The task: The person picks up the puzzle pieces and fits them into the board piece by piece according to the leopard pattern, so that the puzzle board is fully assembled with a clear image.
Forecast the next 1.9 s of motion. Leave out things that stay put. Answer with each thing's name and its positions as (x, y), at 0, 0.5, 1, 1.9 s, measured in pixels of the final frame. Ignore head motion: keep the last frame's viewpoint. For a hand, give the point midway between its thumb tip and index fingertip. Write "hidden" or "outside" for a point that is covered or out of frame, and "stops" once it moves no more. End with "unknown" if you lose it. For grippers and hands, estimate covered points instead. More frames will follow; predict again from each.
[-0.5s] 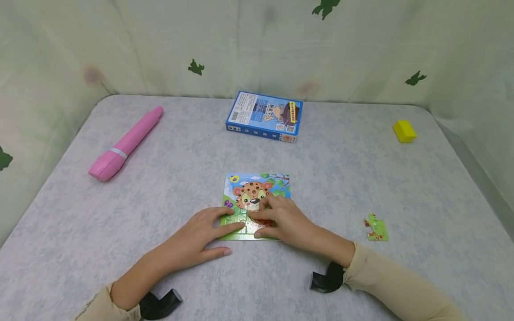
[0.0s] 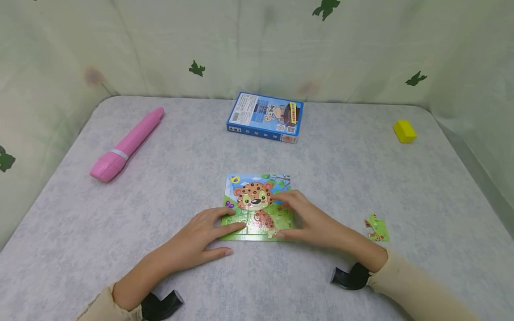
green puzzle piece with orange leopard spots: (377, 228) (377, 228) (378, 228) (345, 219)
right hand: (267, 215) (344, 212) (365, 223) (333, 218)

